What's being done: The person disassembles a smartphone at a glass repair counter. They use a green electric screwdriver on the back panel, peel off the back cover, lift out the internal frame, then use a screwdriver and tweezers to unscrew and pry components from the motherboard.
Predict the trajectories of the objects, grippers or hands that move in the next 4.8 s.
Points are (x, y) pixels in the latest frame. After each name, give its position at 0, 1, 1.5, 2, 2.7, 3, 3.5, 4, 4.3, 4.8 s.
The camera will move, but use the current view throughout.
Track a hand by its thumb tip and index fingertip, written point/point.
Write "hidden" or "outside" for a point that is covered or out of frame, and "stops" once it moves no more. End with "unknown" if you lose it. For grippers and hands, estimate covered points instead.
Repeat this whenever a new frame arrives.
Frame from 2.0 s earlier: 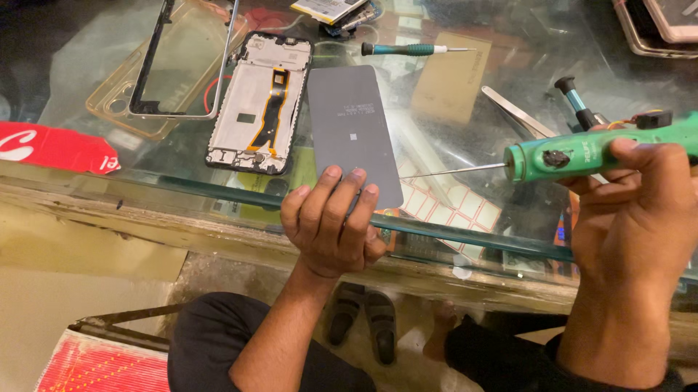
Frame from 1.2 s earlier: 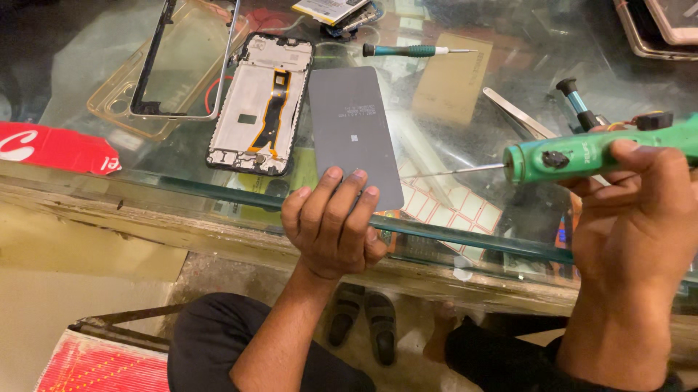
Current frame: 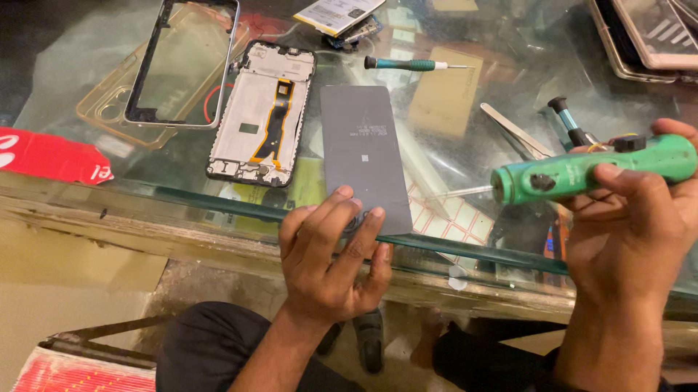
green electric screwdriver: (589, 172) (582, 173) (588, 185) (586, 182) (590, 172) (592, 176) (590, 186) stops
phone back cover, grey inside and white outside: (365, 158) (364, 155) (361, 154) (355, 154) stops
left hand: (379, 241)/(376, 209) (372, 236)/(365, 211) (370, 238)/(369, 201) (364, 239)/(363, 202) stops
right hand: (614, 178)/(660, 130) (607, 179)/(654, 129) (634, 183)/(636, 169) (628, 185)/(643, 159) (610, 179)/(684, 127) (651, 171)/(674, 138) (666, 175)/(627, 179) stops

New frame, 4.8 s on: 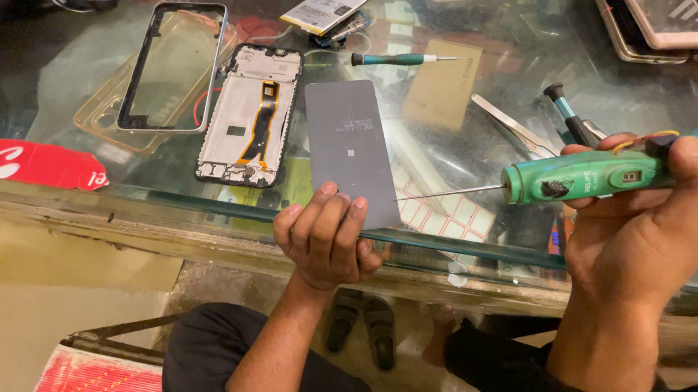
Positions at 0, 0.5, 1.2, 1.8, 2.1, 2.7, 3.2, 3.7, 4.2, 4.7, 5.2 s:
green electric screwdriver: (594, 174) (596, 174) (607, 138) (505, 50) (500, 57) stops
phone back cover, grey inside and white outside: (351, 152) (351, 152) (363, 169) (385, 166) (420, 139) (437, 168) (435, 146) (428, 180) (436, 188) (426, 204) (422, 183)
left hand: (361, 239)/(359, 200) (362, 238)/(360, 199) (359, 239)/(364, 230) (321, 212)/(328, 196) (349, 83)/(338, 49) (411, 117)/(400, 61) (433, 141)/(418, 92) (438, 139)/(414, 76) (415, 125)/(418, 87) (378, 95)/(421, 88) (385, 76)/(404, 112)
right hand: (684, 162)/(641, 170) (669, 160)/(642, 166) (623, 159)/(676, 138) (510, 92)/(534, 60) (488, 125)/(523, 81) (490, 155)/(455, 177) (447, 208)/(455, 126) (442, 184)/(455, 204) (475, 173)/(452, 189) (447, 207)/(454, 124) (467, 173)/(454, 183)

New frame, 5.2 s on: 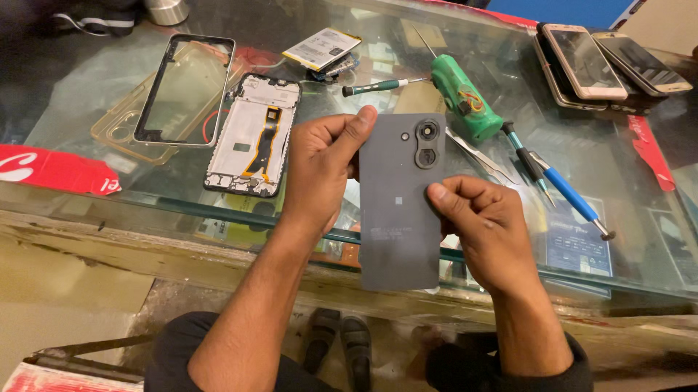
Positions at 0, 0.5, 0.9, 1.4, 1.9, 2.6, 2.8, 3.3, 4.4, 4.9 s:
phone back cover, grey inside and white outside: (400, 200) (414, 239) (416, 253) (408, 248) (401, 249) (392, 221) (385, 222) (387, 213) (412, 140) (421, 114)
left hand: (370, 107)/(385, 138) (411, 209)/(426, 159) (417, 192)/(421, 173) (411, 175)/(411, 175) (402, 174)/(406, 165) (408, 184)/(408, 154) (412, 183)/(402, 140) (404, 182)/(396, 163) (398, 148)/(394, 139) (407, 160)/(408, 139)
right hand: (439, 193)/(428, 202) (442, 184)/(433, 187) (431, 196)/(428, 204) (422, 210)/(416, 189) (419, 216)/(416, 192) (425, 198)/(424, 187) (426, 198)/(422, 190) (430, 182)/(427, 186) (441, 175)/(432, 160) (432, 182)/(422, 157)

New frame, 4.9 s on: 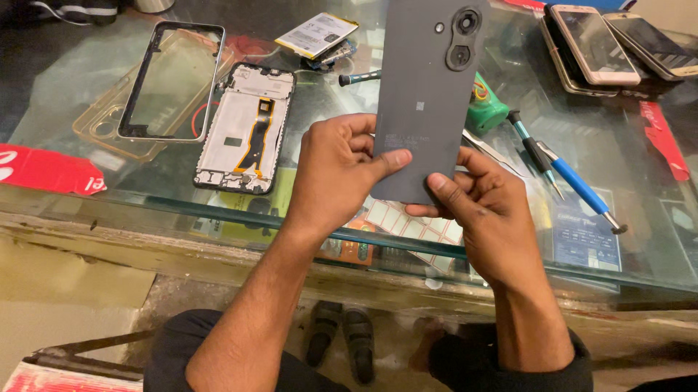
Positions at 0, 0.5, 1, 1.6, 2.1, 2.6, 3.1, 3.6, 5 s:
phone back cover, grey inside and white outside: (422, 103) (412, 109) (414, 111) (414, 111) (419, 107) (435, 83) (431, 94) (437, 84) (423, 121)
left hand: (408, 152)/(409, 130) (395, 143)/(381, 91) (404, 152)/(387, 98) (395, 157)/(384, 105) (398, 177)/(383, 102) (398, 158)/(404, 117) (400, 186)/(376, 114) (387, 149)/(396, 123) (387, 119)/(380, 155)
right hand: (434, 175)/(423, 148) (430, 175)/(420, 148) (423, 179)/(413, 156) (424, 183)/(414, 154) (433, 175)/(423, 146) (447, 174)/(443, 130) (425, 186)/(433, 141) (447, 176)/(438, 138) (435, 183)/(425, 161)

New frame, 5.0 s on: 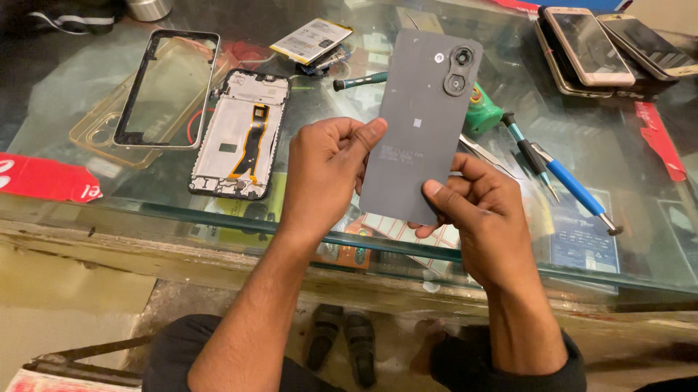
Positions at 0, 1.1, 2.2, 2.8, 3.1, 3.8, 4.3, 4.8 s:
phone back cover, grey inside and white outside: (419, 124) (396, 188) (396, 205) (399, 213) (401, 209) (404, 222) (400, 235) (405, 229)
left hand: (383, 122)/(377, 159) (366, 119)/(377, 134) (366, 120)/(366, 145) (356, 95)/(359, 141) (369, 111)/(373, 135) (386, 123)/(375, 154) (399, 145)/(393, 146) (352, 98)/(358, 153)
right hand: (432, 186)/(422, 164) (430, 190)/(429, 202) (427, 197)/(422, 198) (430, 197)/(426, 202) (438, 194)/(430, 198) (438, 200)/(435, 206) (431, 207)/(421, 199) (438, 202)/(427, 203)

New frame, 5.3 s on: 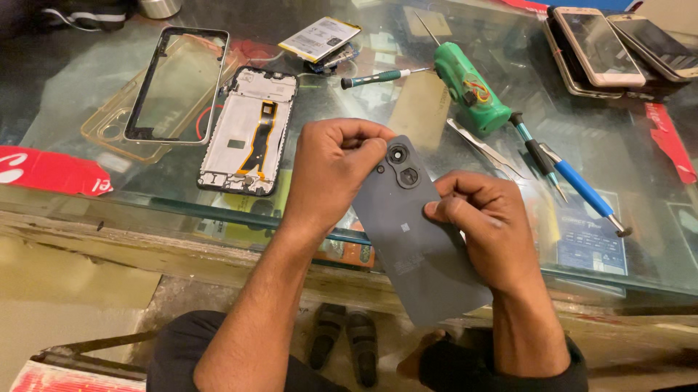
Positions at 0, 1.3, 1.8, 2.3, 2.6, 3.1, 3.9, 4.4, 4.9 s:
phone back cover, grey inside and white outside: (409, 229) (405, 224) (405, 224) (405, 225) (406, 223) (410, 198) (282, 262) (231, 266) (259, 161)
phone chassis with orange flex cable: (248, 130) (248, 130) (248, 130) (248, 130) (248, 130) (248, 130) (248, 130) (319, 162) (395, 192)
left hand: (384, 140)/(394, 141) (422, 175)/(398, 145) (419, 172)/(397, 145) (421, 173)/(397, 142) (416, 181)/(394, 142) (416, 144)/(384, 90) (294, 321)/(242, 275) (229, 333)/(180, 300) (276, 237)/(250, 189)
right hand: (441, 202)/(436, 202) (430, 207)/(433, 208) (429, 206)/(432, 205) (430, 206)/(433, 205) (432, 205)/(431, 203) (442, 185)/(433, 181) (306, 231)/(311, 176) (346, 232)/(355, 204) (419, 265)/(431, 235)

